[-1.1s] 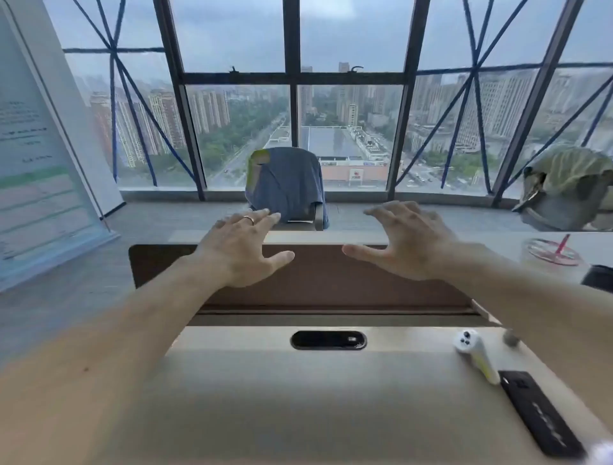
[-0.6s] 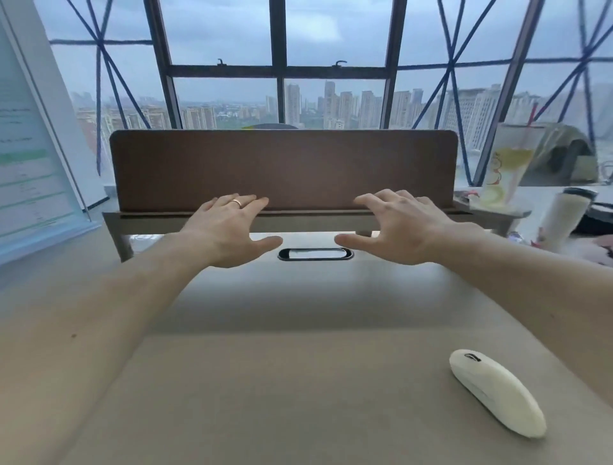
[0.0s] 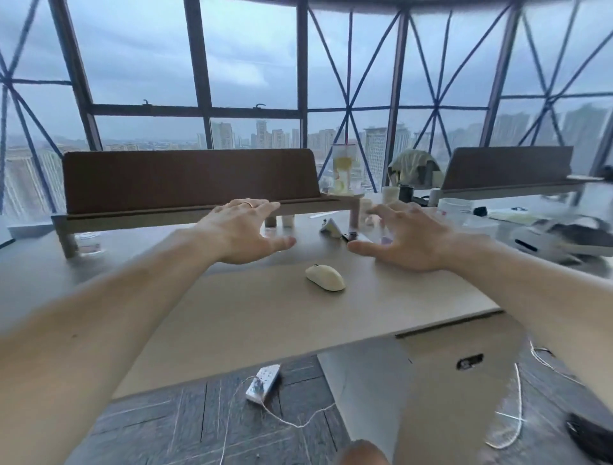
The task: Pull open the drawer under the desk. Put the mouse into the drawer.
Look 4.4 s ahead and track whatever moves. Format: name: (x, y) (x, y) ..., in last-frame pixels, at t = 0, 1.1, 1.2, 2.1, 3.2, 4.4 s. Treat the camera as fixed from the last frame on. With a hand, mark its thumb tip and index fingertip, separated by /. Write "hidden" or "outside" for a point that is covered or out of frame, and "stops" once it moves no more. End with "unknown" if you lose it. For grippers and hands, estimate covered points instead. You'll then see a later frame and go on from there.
light wooden drawer with black lock: (460, 369) (460, 369) (460, 369) (455, 373) (518, 454) (488, 445)
left hand: (294, 237)/(277, 201) (473, 392)/(449, 337) (457, 389)/(438, 335) (419, 355)/(431, 345) (422, 358)/(431, 347) (469, 352)/(453, 322)
right hand: (349, 242)/(365, 211) (500, 379)/(506, 349) (491, 378)/(495, 355) (466, 366)/(466, 367) outside (578, 407)/(597, 385)

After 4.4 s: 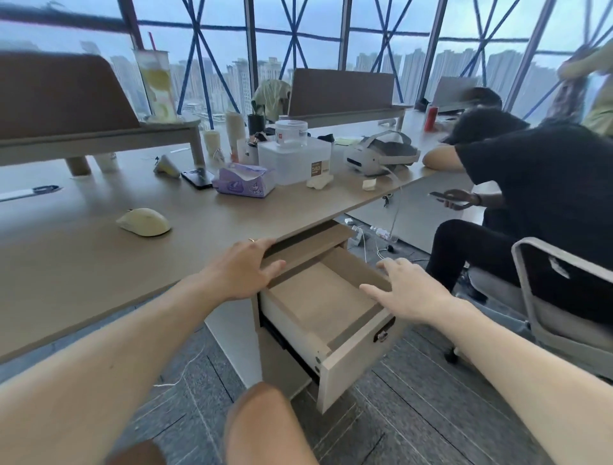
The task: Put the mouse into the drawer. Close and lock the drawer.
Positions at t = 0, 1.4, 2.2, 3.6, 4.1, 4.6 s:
white computer mouse: (144, 221) (117, 216) (313, 253) (295, 277) (291, 274) (291, 274)
light wooden drawer with black lock: (347, 326) (347, 326) (347, 326) (347, 326) (366, 336) (350, 323)
left hand: (283, 263)/(274, 239) (114, 258)/(95, 240) (287, 286)/(290, 256) (290, 301)/(273, 260) (296, 296)/(274, 263) (298, 298)/(273, 264)
right hand: (361, 283)/(379, 262) (126, 232)/(129, 206) (336, 279)/(325, 246) (312, 308)/(306, 272) (370, 306)/(399, 298) (350, 293)/(355, 295)

